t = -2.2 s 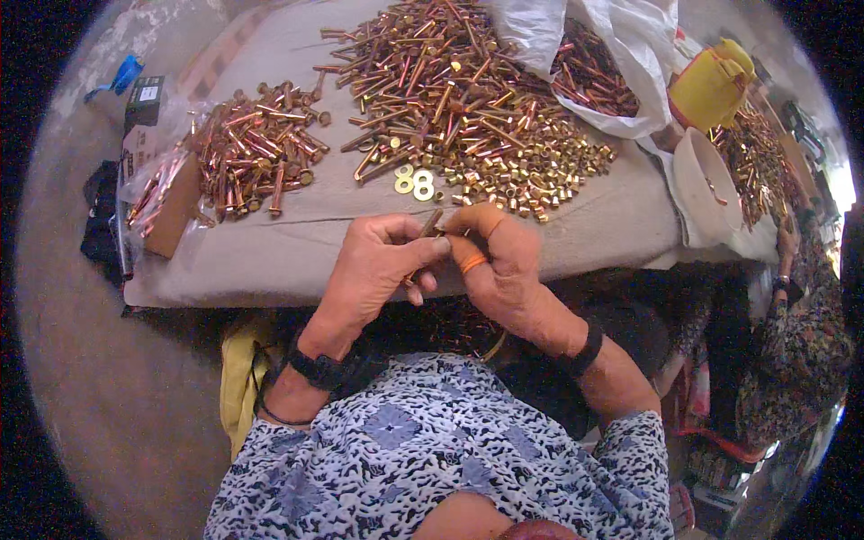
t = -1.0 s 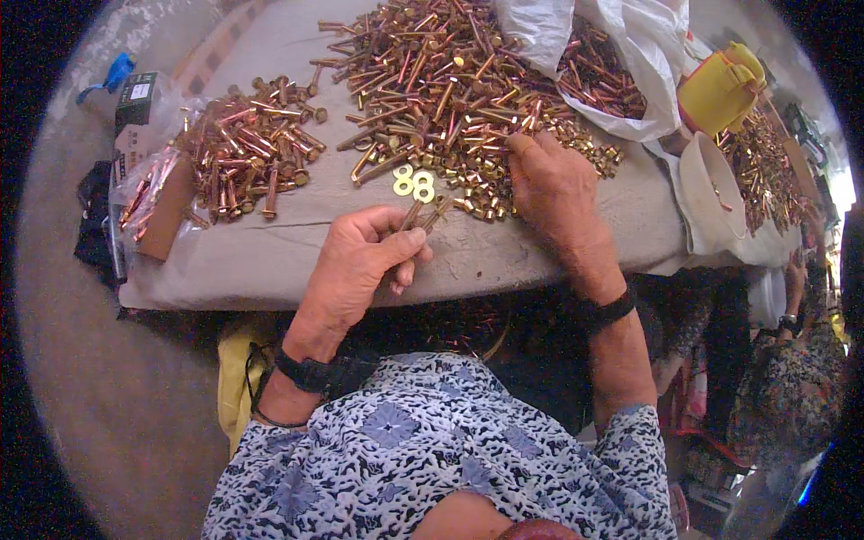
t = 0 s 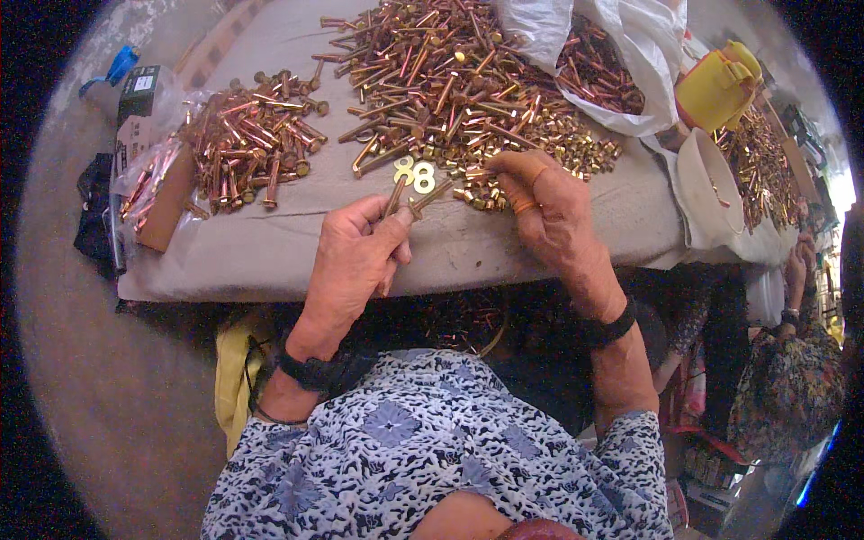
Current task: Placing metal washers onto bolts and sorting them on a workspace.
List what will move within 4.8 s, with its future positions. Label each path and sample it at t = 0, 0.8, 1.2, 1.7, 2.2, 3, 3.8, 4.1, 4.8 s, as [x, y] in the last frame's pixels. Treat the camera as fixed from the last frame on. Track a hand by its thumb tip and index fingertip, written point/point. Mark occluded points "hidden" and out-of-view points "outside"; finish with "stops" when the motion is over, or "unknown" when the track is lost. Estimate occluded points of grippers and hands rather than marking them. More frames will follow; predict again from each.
brass-coloured bolt: [429, 198] [439, 202] [454, 212] [462, 220] [455, 218] [418, 214] [420, 210] [425, 213] [433, 221]
brass-coloured bolt: [396, 197] [403, 201] [417, 212] [424, 218] [421, 216] [388, 212] [389, 209] [394, 211] [402, 217]
copper-coloured sleeve: [489, 165] [478, 187] [492, 173] [496, 185] [482, 203] [424, 211] [427, 207] [429, 211] [437, 219]
small brass nut: hidden hidden hidden hidden hidden hidden [454, 184] [450, 200] [458, 209]
flat brass washer: [413, 211] [422, 213] [437, 223] [443, 231] [440, 230] hidden hidden hidden hidden
left hand: [408, 212]/[411, 230] [417, 215]/[419, 233] [431, 226]/[432, 241] [437, 236]/[442, 247] [435, 230]/[435, 245] [400, 222]/[403, 232] [401, 223]/[404, 231] [406, 226]/[409, 235] [414, 234]/[418, 240]
right hand: [504, 178]/[498, 163] [485, 206]/[489, 183] [496, 188]/[498, 139] [497, 196]/[500, 152] [491, 208]/[488, 186] [456, 204]/[459, 190] [465, 192]/[460, 174] [459, 212]/[450, 198] [468, 212]/[457, 199]

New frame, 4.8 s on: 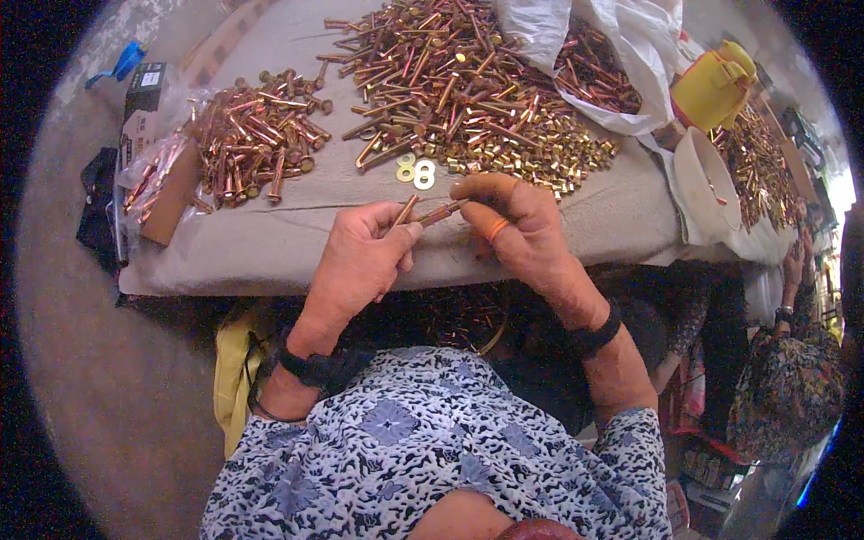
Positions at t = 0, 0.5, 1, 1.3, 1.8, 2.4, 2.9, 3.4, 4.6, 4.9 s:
brass-coloured bolt: [435, 216] [441, 211] [444, 210] [450, 214] [455, 216] [403, 176] [447, 210] [457, 219] [467, 232] [459, 229]
brass-coloured bolt: [405, 212] [413, 208] [411, 207] [416, 213] [422, 213] [377, 183] [417, 207] [424, 216] [438, 226] [433, 225]
copper-coloured sleeve: [439, 215] [445, 210] [448, 208] [453, 213] [456, 215] [405, 174] [450, 209] [459, 218] [469, 232] [461, 228]
small brass nut: [459, 204] [463, 190] [472, 199] [479, 202] [483, 204] [420, 154] [471, 197] [480, 207] [489, 223] [480, 221]
left hand: [417, 228]/[421, 235] [424, 226]/[423, 231] [425, 224]/[426, 231] [428, 226]/[432, 234] [436, 229]/[437, 235] [392, 191]/[397, 200] [434, 221]/[436, 224] [441, 228]/[441, 240] [452, 241]/[455, 248] [442, 242]/[446, 244]
right hand: [469, 207]/[459, 195] [473, 194]/[479, 200] [478, 200]/[483, 193] [489, 192]/[494, 192] [496, 192]/[495, 180] [501, 198]/[481, 184] [484, 200]/[480, 185] [480, 199]/[485, 196] [486, 214]/[496, 212] [485, 212]/[507, 236]

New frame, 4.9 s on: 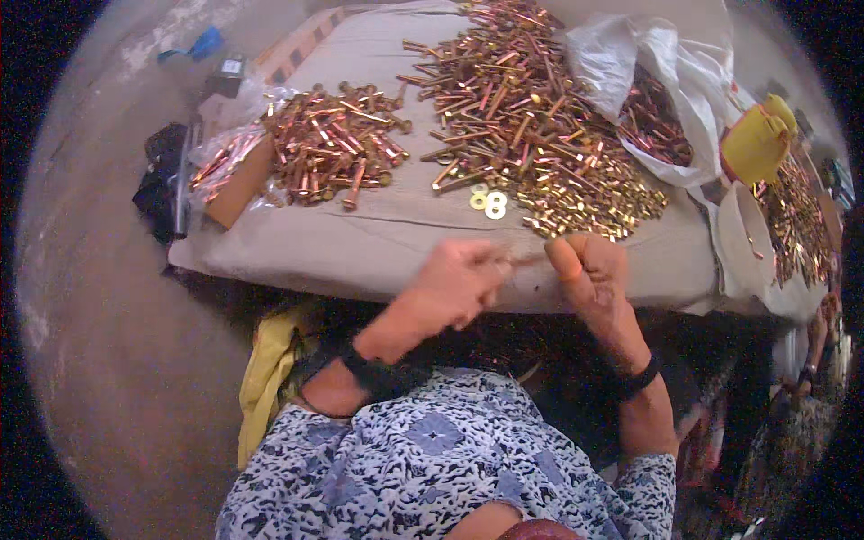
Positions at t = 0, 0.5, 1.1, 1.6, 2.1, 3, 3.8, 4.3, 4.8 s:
brass-coloured bolt: [501, 254] [501, 247] [502, 239] [514, 250] [501, 226] [508, 225] [506, 226] [507, 227] [516, 241]
copper-coloured sleeve: hidden hidden hidden hidden hidden hidden [546, 178] [549, 209] [539, 233]
flat brass washer: [497, 200] [497, 200] [521, 221] [528, 233] [498, 238] [498, 237] [494, 238] [494, 240] [503, 247]
left hand: [508, 270]/[510, 273] [375, 162]/[392, 168] [491, 255]/[503, 257] [500, 264]/[511, 277] [493, 244]/[506, 248] [492, 240]/[500, 251] [485, 244]/[496, 255] [487, 246]/[495, 256] [496, 255]/[500, 258]
right hand: [551, 247]/[566, 272] [533, 217]/[531, 185] [531, 230]/[530, 216] [531, 246]/[536, 230] [581, 199]/[588, 177] [550, 185]/[553, 169] [565, 183]/[564, 167] [573, 212]/[562, 200] [562, 224]/[557, 224]

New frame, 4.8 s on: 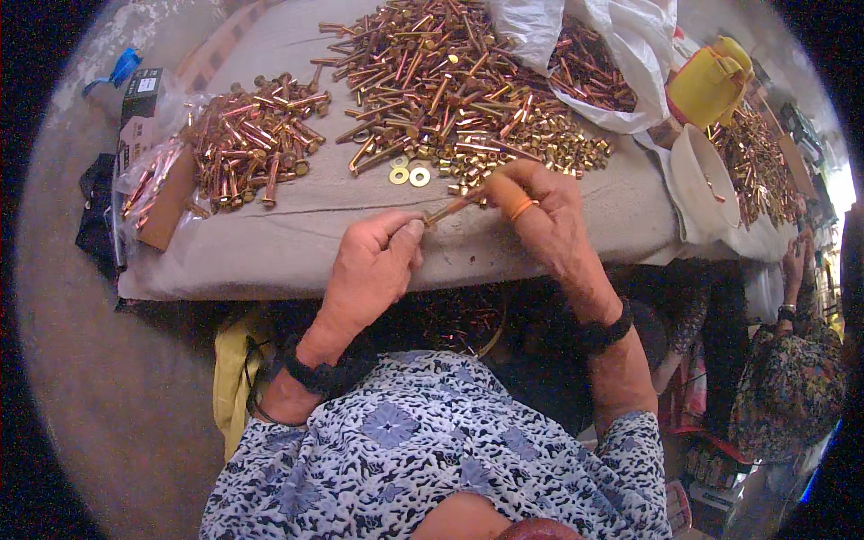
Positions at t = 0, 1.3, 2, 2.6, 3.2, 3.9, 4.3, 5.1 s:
brass-coloured bolt: [443, 212] [435, 222] [436, 227] [435, 229] [440, 229] [443, 233] [443, 240] [449, 240]
copper-coloured sleeve: [466, 200] [439, 219] [438, 225] [438, 227] [442, 227] [445, 232] [444, 238] [452, 239]
small brass nut: hidden [455, 208] [455, 219] [455, 220] [460, 220] [462, 223] [460, 231] [471, 234]
left hand: [422, 231]/[429, 233] [420, 231]/[423, 238] [418, 239]/[417, 242] [418, 239]/[417, 245] [421, 238]/[421, 246] [428, 242]/[429, 256] [427, 250]/[427, 258] [430, 250]/[426, 255]
right hand: [489, 186]/[486, 187] [464, 210]/[460, 195] [466, 221]/[461, 208] [466, 217]/[463, 208] [468, 215]/[467, 212] [472, 220]/[462, 207] [476, 239]/[466, 222] [476, 229]/[475, 231]

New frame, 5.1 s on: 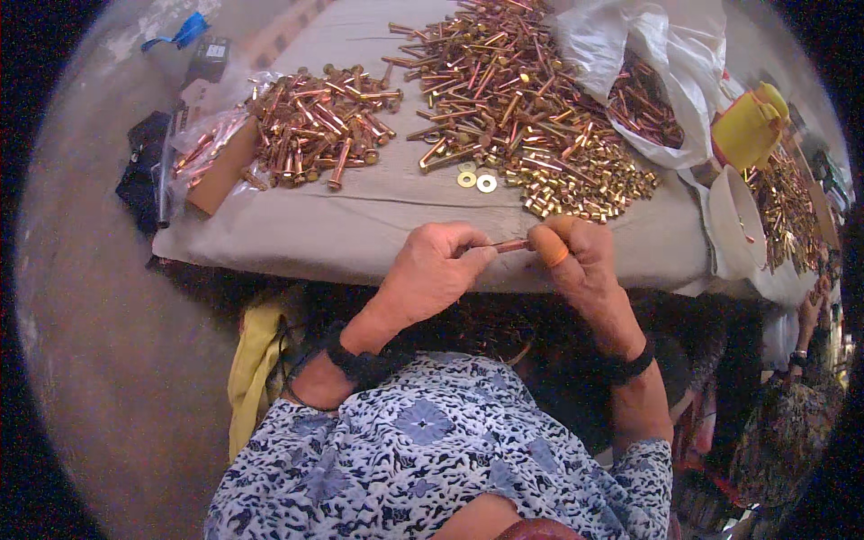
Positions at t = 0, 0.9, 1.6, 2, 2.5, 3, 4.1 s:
brass-coloured bolt: [508, 246] [511, 235] [491, 209] [504, 230] [514, 240] [515, 240] [319, 44]
copper-coloured sleeve: [510, 246] [511, 235] [492, 207] [504, 230] [514, 240] [516, 239] [322, 42]
small brass nut: [529, 243] [538, 227] [504, 199] [529, 223] [536, 233] [536, 234] [342, 26]
left hand: [490, 252]/[484, 258] [492, 246]/[489, 258] [476, 221]/[481, 226] [488, 236]/[493, 241] [496, 248]/[499, 251] [499, 254]/[500, 261] [358, 74]/[340, 66]
right hand: [535, 239]/[532, 241] [558, 213]/[552, 192] [565, 217]/[550, 199] [546, 230]/[539, 216] [543, 238]/[551, 241] [541, 241]/[545, 233] [526, 247]/[536, 256]

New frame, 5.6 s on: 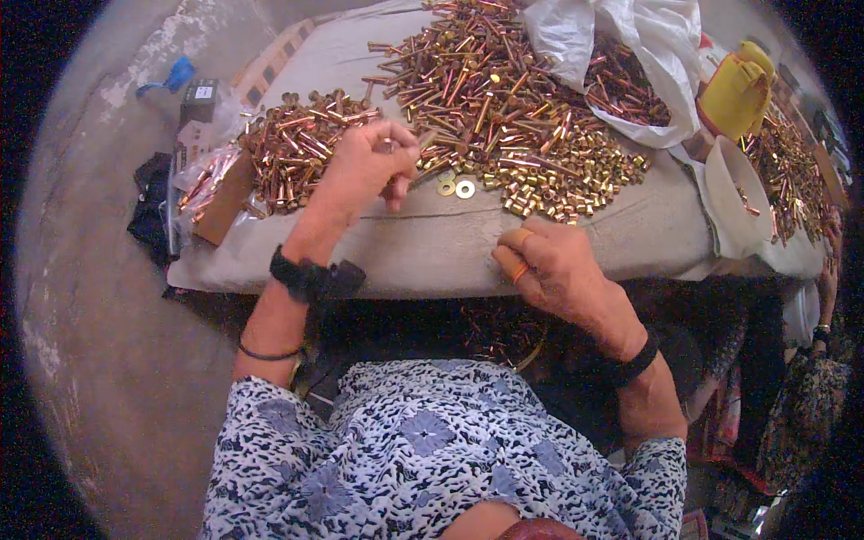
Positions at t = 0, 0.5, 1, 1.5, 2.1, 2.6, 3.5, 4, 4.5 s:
flat brass washer: [464, 189] [464, 189] [464, 189] [469, 192] [483, 196] [463, 230] [459, 211] [472, 228] hidden
bunch of brass bolts: [420, 146] [491, 226] [479, 236] [431, 209] [444, 216] [456, 218] [450, 195] [467, 214] hidden
left hand: [419, 154]/[419, 155] [476, 234]/[484, 229] [468, 224]/[480, 215] [431, 218]/[437, 220] [448, 229]/[448, 238] [452, 232]/[460, 238] [453, 216]/[458, 224] [466, 235]/[468, 246] unknown
right hand: [503, 255]/[516, 254] [512, 222]/[508, 202] [510, 222]/[502, 201] [479, 210]/[487, 206] [499, 196]/[493, 185] [483, 250]/[470, 216] [570, 153]/[558, 129] [549, 198]/[535, 182] [529, 223]/[524, 186]

